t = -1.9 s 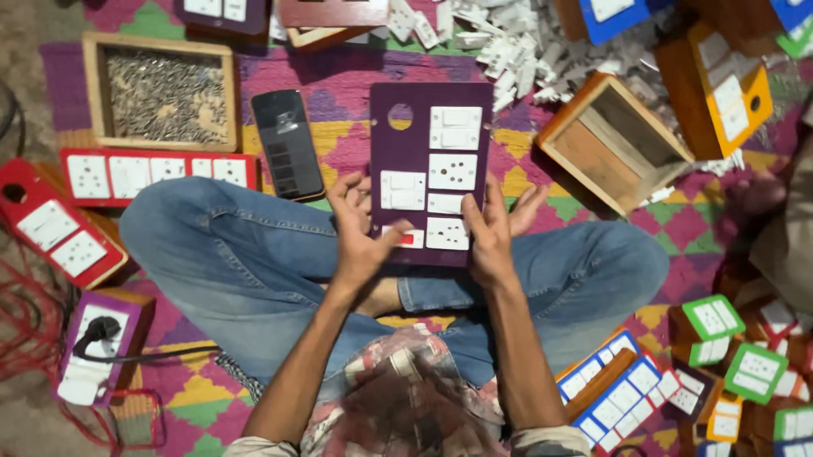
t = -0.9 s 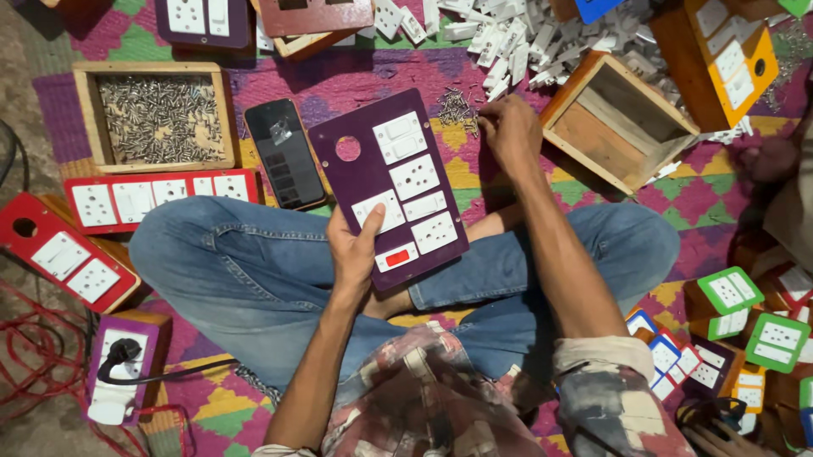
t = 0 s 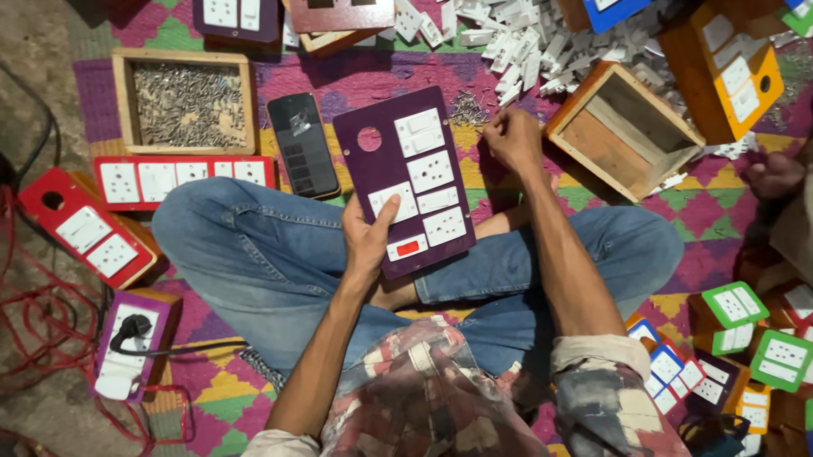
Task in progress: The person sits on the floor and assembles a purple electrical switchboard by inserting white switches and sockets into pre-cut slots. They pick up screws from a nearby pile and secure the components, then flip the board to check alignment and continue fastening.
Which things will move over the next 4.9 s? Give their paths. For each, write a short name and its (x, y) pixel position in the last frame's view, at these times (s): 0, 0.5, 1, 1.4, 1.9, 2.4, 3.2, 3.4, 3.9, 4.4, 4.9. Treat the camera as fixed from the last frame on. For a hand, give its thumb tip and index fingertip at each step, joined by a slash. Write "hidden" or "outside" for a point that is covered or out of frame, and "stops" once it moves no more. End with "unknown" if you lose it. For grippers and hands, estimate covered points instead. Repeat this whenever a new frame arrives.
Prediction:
purple switchboard panel with white switches and sockets: (404, 182) (401, 182) (399, 183) (394, 180) (399, 182) (401, 187) (436, 181) (439, 193) (392, 183) (378, 180) (387, 176)
left hand: (395, 198)/(389, 184) (394, 199)/(390, 185) (390, 200)/(381, 188) (384, 202)/(375, 188) (388, 208)/(380, 187) (391, 207)/(384, 186) (451, 277)/(418, 186) (441, 275)/(419, 188) (398, 221)/(418, 206) (373, 216)/(398, 199) (397, 222)/(396, 222)
right hand: (491, 125)/(494, 127) (477, 138)/(478, 136) (401, 201)/(409, 194) (401, 202)/(408, 194) (407, 209)/(439, 137) (409, 213)/(442, 132) (481, 184)/(464, 175) (484, 190)/(469, 180) (427, 161)/(421, 155) (486, 123)/(488, 119) (479, 111)/(486, 109)

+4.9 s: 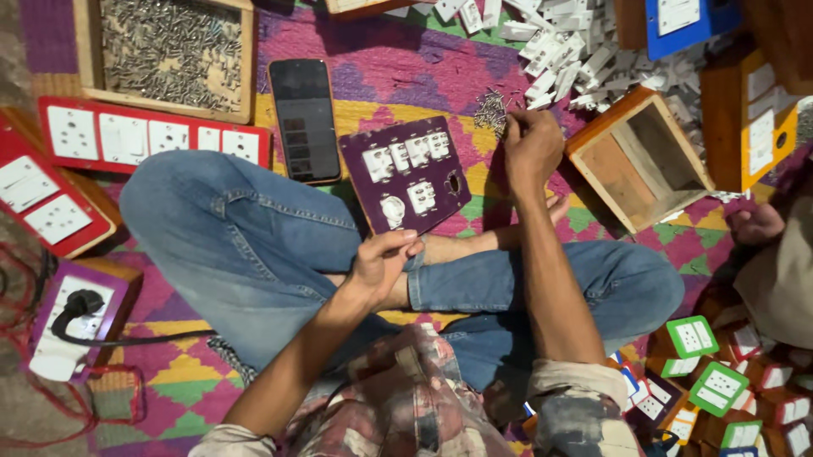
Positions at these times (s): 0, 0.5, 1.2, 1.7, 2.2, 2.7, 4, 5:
purple switchboard panel with white switches and sockets: (404, 178) (409, 184) (428, 195) stops
left hand: (408, 231)/(406, 228) (414, 242)/(413, 215) (385, 245)/(406, 218) (379, 245)/(401, 223) stops
right hand: (509, 118)/(516, 116) (454, 186)/(455, 176) (452, 208)/(449, 197) (452, 215)/(448, 206) (451, 212)/(450, 203) (448, 217)/(444, 206) (447, 217)/(448, 206) (450, 219)/(448, 213)

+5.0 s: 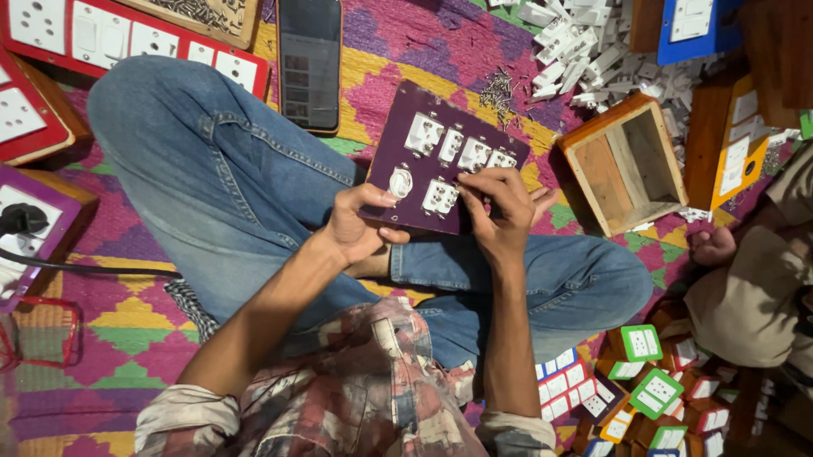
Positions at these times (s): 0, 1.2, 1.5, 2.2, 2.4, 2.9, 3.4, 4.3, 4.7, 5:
left hand: (386, 197)/(406, 187) (392, 205)/(411, 193) (391, 204)/(410, 191) (393, 205)/(408, 195) (394, 207)/(407, 194) (395, 206)/(410, 194) (402, 207)/(416, 194) (393, 202)/(412, 190) (387, 197)/(407, 187) (382, 194)/(407, 182)
right hand: (459, 189)/(460, 182) (456, 187)/(462, 181) (458, 190)/(465, 186) (457, 186)/(465, 183) (456, 185)/(464, 179) (455, 185)/(459, 178) (459, 193)/(454, 183) (456, 187)/(459, 179) (454, 195)/(457, 183) (444, 205)/(459, 190)

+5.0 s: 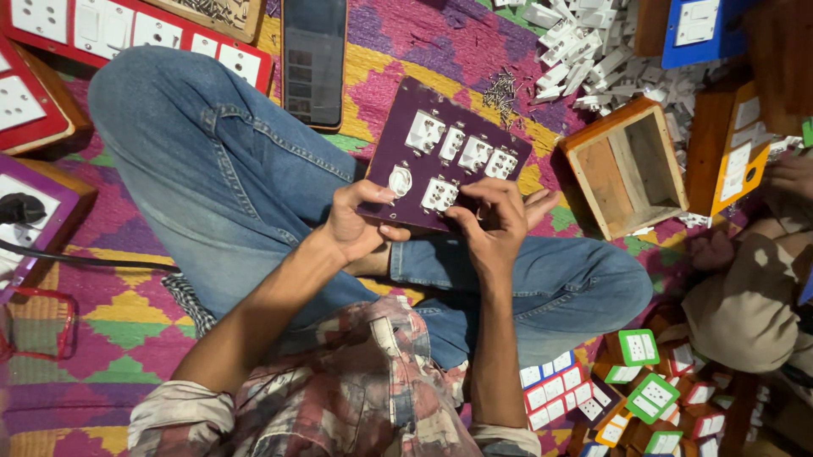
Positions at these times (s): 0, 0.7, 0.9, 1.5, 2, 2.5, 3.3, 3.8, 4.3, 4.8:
purple switchboard panel with white switches and sockets: (445, 159) (446, 160) (446, 161) (493, 189) (430, 117) (435, 124) (417, 153) (415, 149) (417, 140) (434, 150)
left hand: (385, 192)/(411, 180) (389, 198)/(414, 187) (396, 201)/(414, 191) (472, 265)/(492, 179) (412, 184)/(416, 133) (400, 171)/(412, 139) (410, 182)/(413, 164) (408, 182)/(406, 160) (409, 175)/(407, 149) (415, 186)/(417, 163)
right hand: (447, 204)/(463, 189) (450, 204)/(464, 180) (468, 189)/(468, 174) (480, 197)/(475, 173) (531, 140)/(524, 126) (514, 97)/(525, 69) (487, 158)/(485, 153) (501, 70)/(508, 64) (498, 76)/(509, 75) (447, 179)/(454, 167)

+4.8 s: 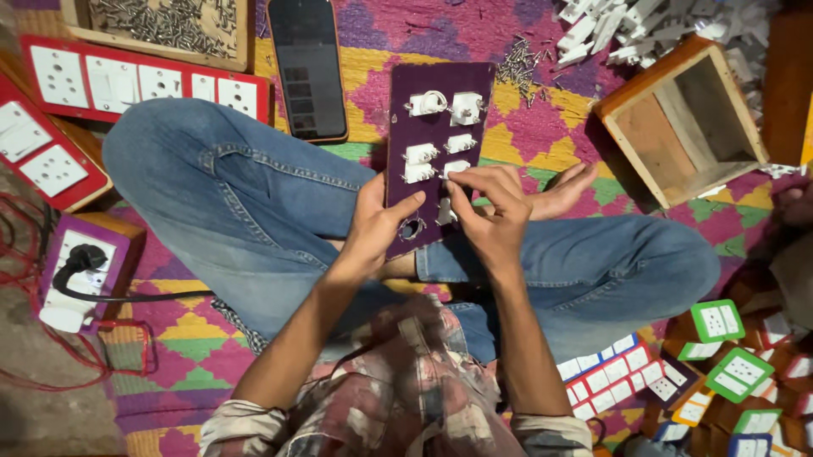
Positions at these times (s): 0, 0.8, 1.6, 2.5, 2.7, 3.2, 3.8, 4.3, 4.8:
purple switchboard panel with white switches and sockets: (438, 155) (445, 166) (445, 168) (443, 168) (441, 167) (445, 171) (445, 172) (449, 176) (441, 174)
right hand: (452, 185)/(457, 173) (448, 193)/(453, 183) (439, 191)/(447, 181) (436, 193)/(447, 185) (430, 202)/(446, 190) (430, 206)/(445, 190) (430, 206)/(447, 184) (432, 206)/(450, 193) (434, 202)/(453, 183)

